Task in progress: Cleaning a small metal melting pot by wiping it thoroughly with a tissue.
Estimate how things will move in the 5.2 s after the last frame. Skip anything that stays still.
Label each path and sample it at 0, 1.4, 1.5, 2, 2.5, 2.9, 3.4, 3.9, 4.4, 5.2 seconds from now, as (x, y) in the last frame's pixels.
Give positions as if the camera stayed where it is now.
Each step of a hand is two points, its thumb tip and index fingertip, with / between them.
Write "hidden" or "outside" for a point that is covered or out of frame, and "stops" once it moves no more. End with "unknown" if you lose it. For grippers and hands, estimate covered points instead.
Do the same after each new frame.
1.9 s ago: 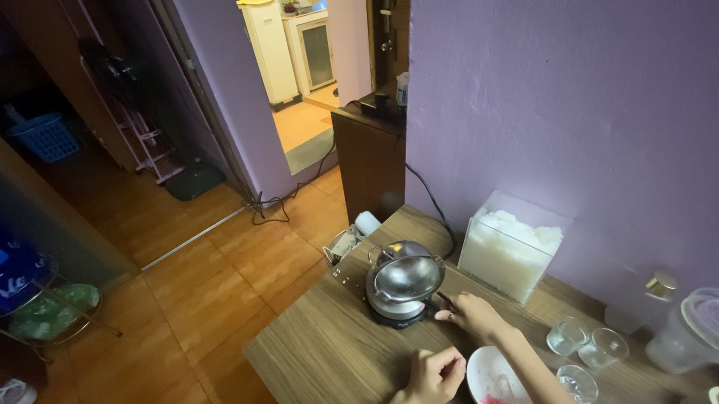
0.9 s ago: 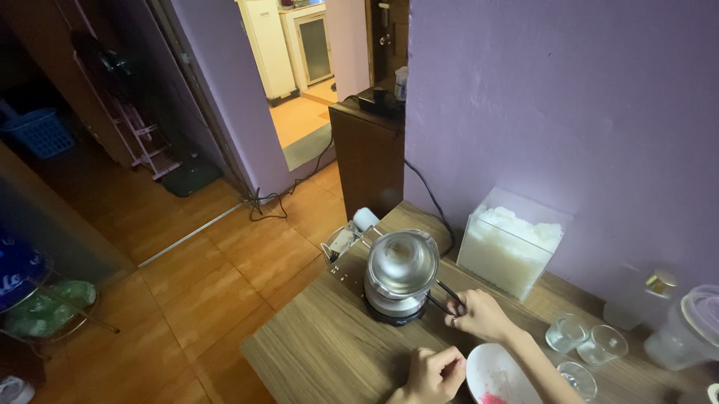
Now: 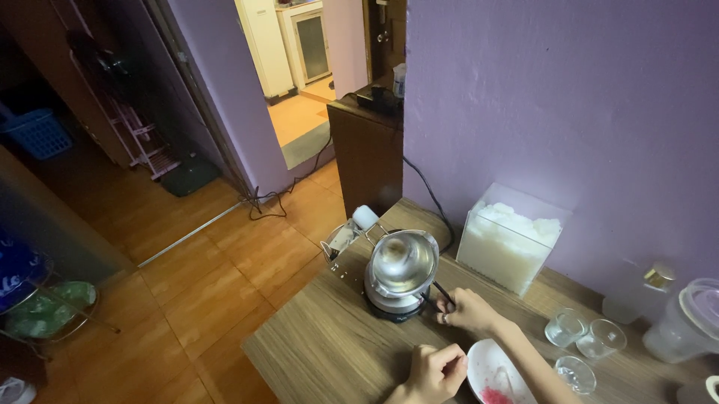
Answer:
left hand: (466, 358)/(460, 367) (465, 358)/(458, 367) (464, 358)/(459, 367) (463, 357)/(458, 367) (427, 331)/(418, 341) (418, 327)/(407, 338) (412, 325)/(407, 330) (411, 324)/(404, 336) stops
right hand: (441, 319)/(453, 314) (433, 323)/(447, 318) (431, 324)/(445, 318) (431, 328)/(439, 328) (427, 325)/(447, 326) (422, 327)/(443, 325) (418, 331)/(437, 335) (419, 334)/(437, 342) stops

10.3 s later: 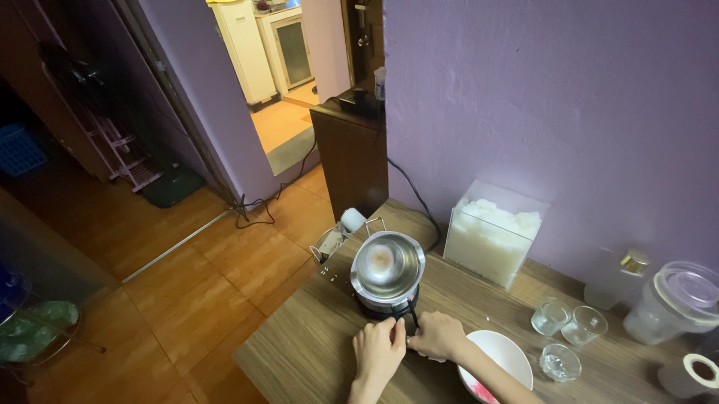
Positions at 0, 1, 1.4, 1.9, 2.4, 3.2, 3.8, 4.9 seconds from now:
small steel melting pot with black handle: (388, 267) (391, 267) (396, 266) (394, 266) (396, 266) (395, 265) (393, 265) (602, 349)
crumpled white tissue: (434, 359) (424, 356) (417, 357) (414, 356) (412, 356) (410, 358) (412, 358) hidden
left hand: (401, 323)/(392, 340) (393, 319)/(384, 334) (390, 317)/(380, 333) (390, 316)/(380, 334) (389, 317)/(380, 333) (391, 318)/(380, 337) (392, 319)/(383, 338) outside
right hand: (413, 340)/(424, 350) (401, 336)/(411, 345) (393, 333)/(404, 339) (393, 335)/(402, 346) (386, 338)/(398, 344) (382, 338)/(393, 346) (384, 340)/(396, 348) outside

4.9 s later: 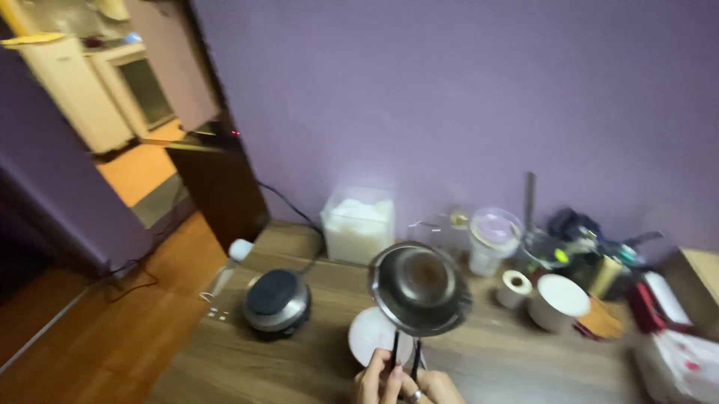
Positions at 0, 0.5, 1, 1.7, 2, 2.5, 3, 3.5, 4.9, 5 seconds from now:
small steel melting pot with black handle: (420, 290) (516, 341) (502, 360) (502, 372) (503, 374) (498, 372) (497, 371) (492, 372) (485, 367) (484, 367)
crumpled white tissue: hidden hidden (558, 403) (490, 349) (480, 365) (485, 352) (460, 365) (478, 351) (467, 369) (466, 370)
left hand: (399, 367)/(401, 368) (488, 396)/(472, 396) outside outside outside outside outside outside (436, 401)/outside (428, 398)/outside

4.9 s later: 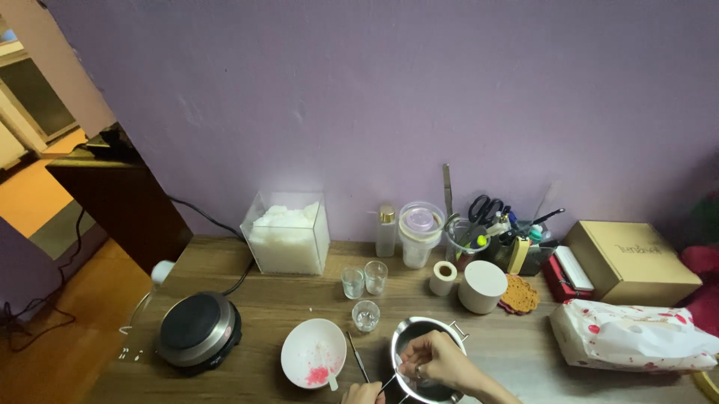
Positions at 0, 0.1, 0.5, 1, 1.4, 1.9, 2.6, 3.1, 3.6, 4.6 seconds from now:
crumpled white tissue: (408, 368) (407, 368) (405, 368) (406, 371) (405, 371) (430, 383) (431, 362) (413, 362) (401, 355) (405, 337)
left hand: (383, 401)/outside (377, 398)/(379, 403) (384, 400)/outside outside outside outside (404, 387)/(394, 362) (401, 349)/(402, 357) (383, 334)/(384, 338) (385, 336)/(402, 330)
right hand: (396, 372)/(402, 372) (398, 373)/(403, 371) (396, 375)/(408, 376) (401, 378)/(407, 377) (410, 375)/(407, 380) (434, 376)/(429, 375) (441, 349)/(435, 345) (427, 351)/(425, 349) (411, 359)/(411, 365) (433, 347)/(406, 338)

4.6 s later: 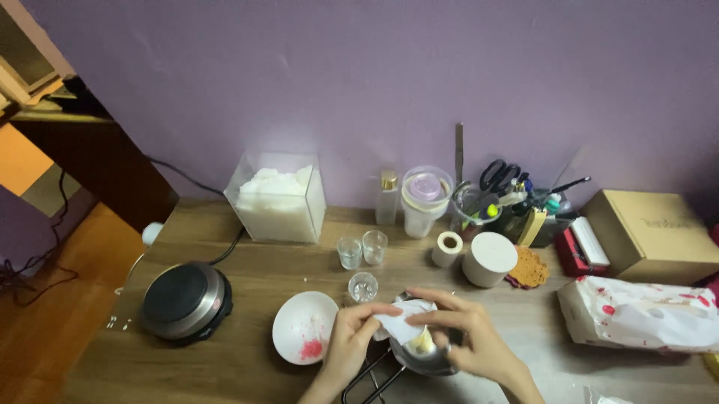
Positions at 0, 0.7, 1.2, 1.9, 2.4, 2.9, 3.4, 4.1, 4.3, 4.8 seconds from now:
crumpled white tissue: (404, 321) (415, 299) (401, 326) (411, 367) (433, 312) (388, 332) (410, 312) (399, 332) (403, 339) (418, 309)
left hand: (383, 317)/(401, 312) (401, 381)/(384, 343) (402, 379)/(385, 355) (403, 381)/(385, 356) (399, 375)/(388, 349) (396, 372)/(385, 338) stops
right hand: (436, 333)/(406, 324) (435, 322)/(429, 310) (410, 327)/(399, 325) (415, 364)/(417, 368) (445, 328)/(436, 321) (395, 334)/(390, 331) (433, 341)/(416, 326) (390, 330)/(392, 332) (402, 341)/(396, 340) (425, 325)/(420, 317)

